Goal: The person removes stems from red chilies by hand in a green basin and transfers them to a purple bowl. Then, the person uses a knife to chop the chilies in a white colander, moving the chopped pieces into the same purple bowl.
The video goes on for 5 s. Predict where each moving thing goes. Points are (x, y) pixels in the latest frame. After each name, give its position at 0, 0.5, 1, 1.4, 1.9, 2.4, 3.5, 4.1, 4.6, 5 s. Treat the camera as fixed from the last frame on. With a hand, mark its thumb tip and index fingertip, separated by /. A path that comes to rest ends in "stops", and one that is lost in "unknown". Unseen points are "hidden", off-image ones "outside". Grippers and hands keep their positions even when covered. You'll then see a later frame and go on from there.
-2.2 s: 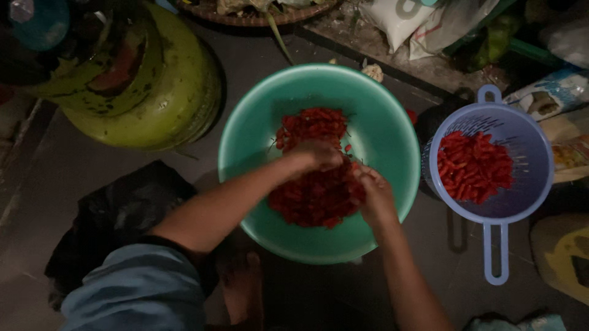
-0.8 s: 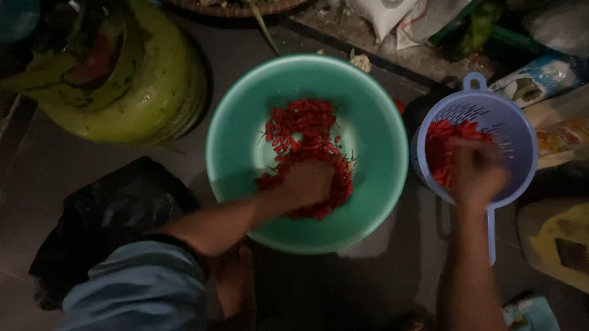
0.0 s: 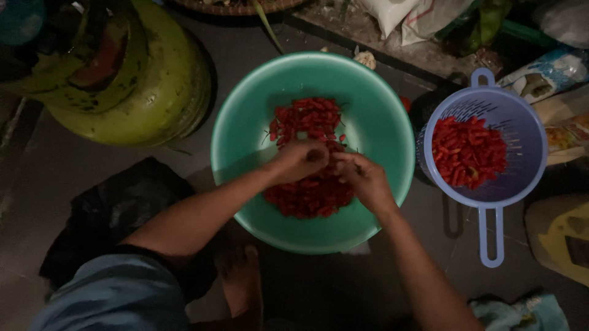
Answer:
left hand: (325, 163)/(326, 158) (326, 161)/(321, 157) (320, 166)/(320, 158) (319, 170)/(325, 160) (328, 168)/(326, 162) (318, 144)/(314, 142) (340, 148)/(337, 150) (300, 168)/(296, 168) (302, 165)/(298, 168) (305, 171)/(300, 172)
right hand: (340, 167)/(335, 155) (337, 167)/(334, 154) (332, 176)/(333, 173) (329, 176)/(331, 172) (329, 174)/(327, 169) (342, 155)/(342, 151) (354, 148)/(348, 153) (324, 170)/(322, 169) (318, 172)/(320, 162) (317, 177)/(318, 168)

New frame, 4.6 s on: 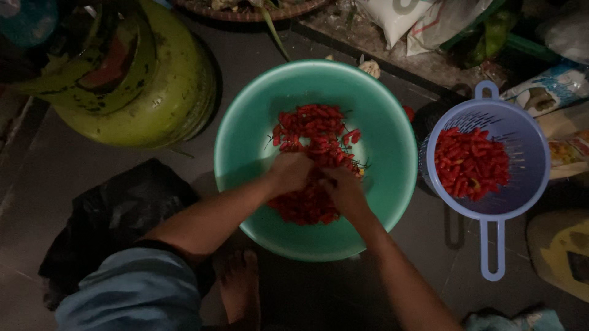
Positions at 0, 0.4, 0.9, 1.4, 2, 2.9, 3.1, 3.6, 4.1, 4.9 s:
left hand: (307, 172)/(302, 174) (310, 178)/(305, 178) (321, 174)/(317, 171) (316, 164)/(311, 163) (328, 180)/(328, 177) (319, 188)/(315, 189) (323, 186)/(322, 177) (336, 174)/(331, 168) (314, 161)/(312, 161) (329, 179)/(326, 177)
right hand: (322, 179)/(324, 169) (321, 184)/(322, 175) (331, 172)/(330, 172) (314, 193)/(313, 182) (347, 167)/(345, 170) (337, 185)/(333, 179) (334, 183)/(332, 179) (346, 167)/(343, 170) (355, 164)/(345, 167) (329, 182)/(335, 171)

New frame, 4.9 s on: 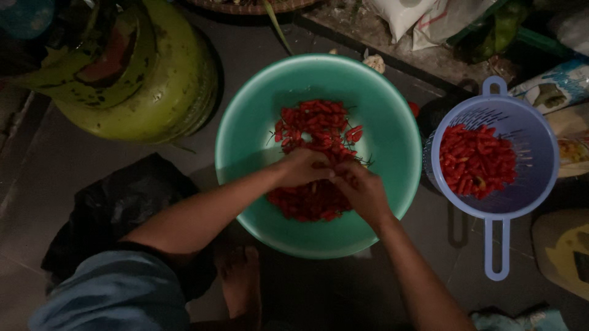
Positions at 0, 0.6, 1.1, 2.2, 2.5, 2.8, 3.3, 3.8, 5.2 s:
left hand: (333, 175)/(330, 172) (329, 159)/(334, 157) (326, 169)/(326, 173) (341, 160)/(335, 159) (350, 154)/(347, 155) (387, 182)/(390, 170) (274, 174)/(271, 173) (240, 195)/(234, 181) (235, 164)/(218, 146)
right hand: (332, 177)/(338, 166) (346, 183)/(346, 182) (339, 189)/(341, 182) (347, 163)/(354, 167) (374, 164)/(361, 161) (377, 163)/(361, 157) (514, 150)/(520, 144) (509, 126)/(509, 126) outside

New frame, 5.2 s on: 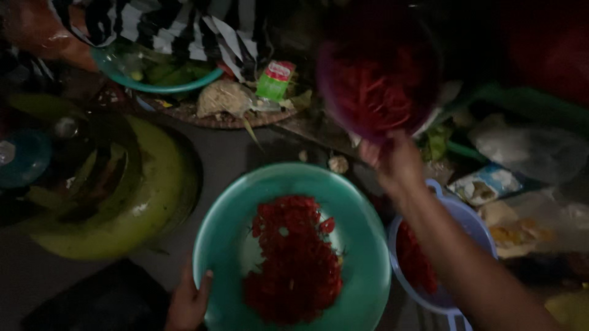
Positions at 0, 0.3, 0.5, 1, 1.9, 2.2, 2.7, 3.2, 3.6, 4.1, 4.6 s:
green plastic basin: (291, 257) (296, 266) (294, 270) (253, 324) (286, 292) (309, 268) stops
lavender colander with handle: (443, 253) (443, 253) (443, 253) (443, 253) (443, 253) (471, 248) (522, 242) (455, 263) (459, 271) stops
dark purple bowl of long chilies: (379, 75) (312, 233) (287, 297) (303, 295) stops
wooden-handled kitchen knife: hidden hidden hidden hidden hidden hidden hidden outside outside (468, 307) (441, 290)
left hand: (208, 272)/(192, 252) (217, 299)/(198, 274) (214, 298)/(202, 272) outside (190, 326)/(178, 309) (225, 295)/(217, 279) outside/(248, 312) outside outside outside (328, 277)/(339, 263)
right hand: (390, 135)/(381, 134) (366, 255)/(362, 244) (337, 298)/(346, 282) (368, 268)/(364, 264) (389, 315)/(380, 297) (463, 325)/(522, 292) outside/(569, 311) outside/(479, 307) outside (455, 314)/(443, 312) (441, 303)/(432, 293)

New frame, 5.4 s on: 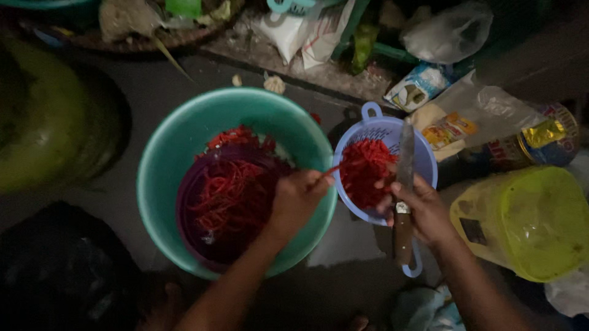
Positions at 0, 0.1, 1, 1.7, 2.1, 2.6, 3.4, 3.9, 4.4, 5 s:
lavender colander with handle: (385, 171) (385, 171) (385, 171) (385, 171) (392, 175) (385, 182) (367, 226) stops
wooden-handled kitchen knife: (403, 195) (399, 192) (396, 181) (403, 182) (413, 182) (345, 214) (351, 215) (356, 216) (338, 200) (342, 226)
long red chili: (329, 172) (350, 178) (363, 183) hidden hidden hidden hidden hidden hidden hidden
long red chili: hidden hidden hidden hidden hidden hidden hidden (304, 176) (302, 190) (275, 217)
left hand: (333, 179)/(324, 189) (341, 191)/(334, 199) (366, 189)/(355, 191) (375, 193)/(371, 190) (363, 253)/(363, 251) (302, 253)/(315, 239) (237, 186)/(228, 188) (302, 194)/(299, 193) (306, 203)/(304, 185) (286, 210)/(289, 208)
right hand: (399, 185)/(391, 174) (389, 185)/(382, 189) (394, 154)/(387, 166) (402, 170)/(394, 178) (405, 172)/(401, 172) (342, 225)/(337, 211) (352, 254)/(347, 226) (356, 204)/(341, 206) (319, 200)/(320, 199) (310, 268)/(303, 261)

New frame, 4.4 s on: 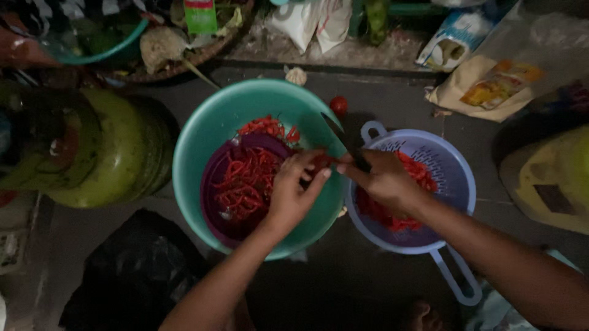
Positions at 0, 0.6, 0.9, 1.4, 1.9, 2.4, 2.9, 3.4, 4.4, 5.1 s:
wooden-handled kitchen knife: (362, 164) (373, 189) (378, 202) (444, 191) (440, 195) (435, 196) (435, 193) (435, 190) (432, 191) (427, 191)
long red chili: (321, 161) (300, 191) (319, 175) (357, 160) (392, 179) (389, 191) (350, 153) (404, 193) (404, 193) (396, 192)
left hand: (325, 172)/(321, 155) (308, 182)/(314, 181) (314, 156)/(322, 154) (344, 141)/(349, 137) (400, 182)/(402, 177) (388, 193)/(392, 195) (340, 148)/(348, 139) (408, 198)/(412, 191) (415, 199)/(412, 186) (393, 187)/(387, 151)
right hand: (340, 167)/(345, 166) (344, 236)/(339, 230) (357, 209)/(352, 189) (416, 193)/(415, 191) (408, 193)/(408, 185) (401, 203)/(401, 193) (370, 250)/(371, 234) (440, 167)/(422, 190) (418, 187)/(414, 195) (409, 194)/(414, 172)

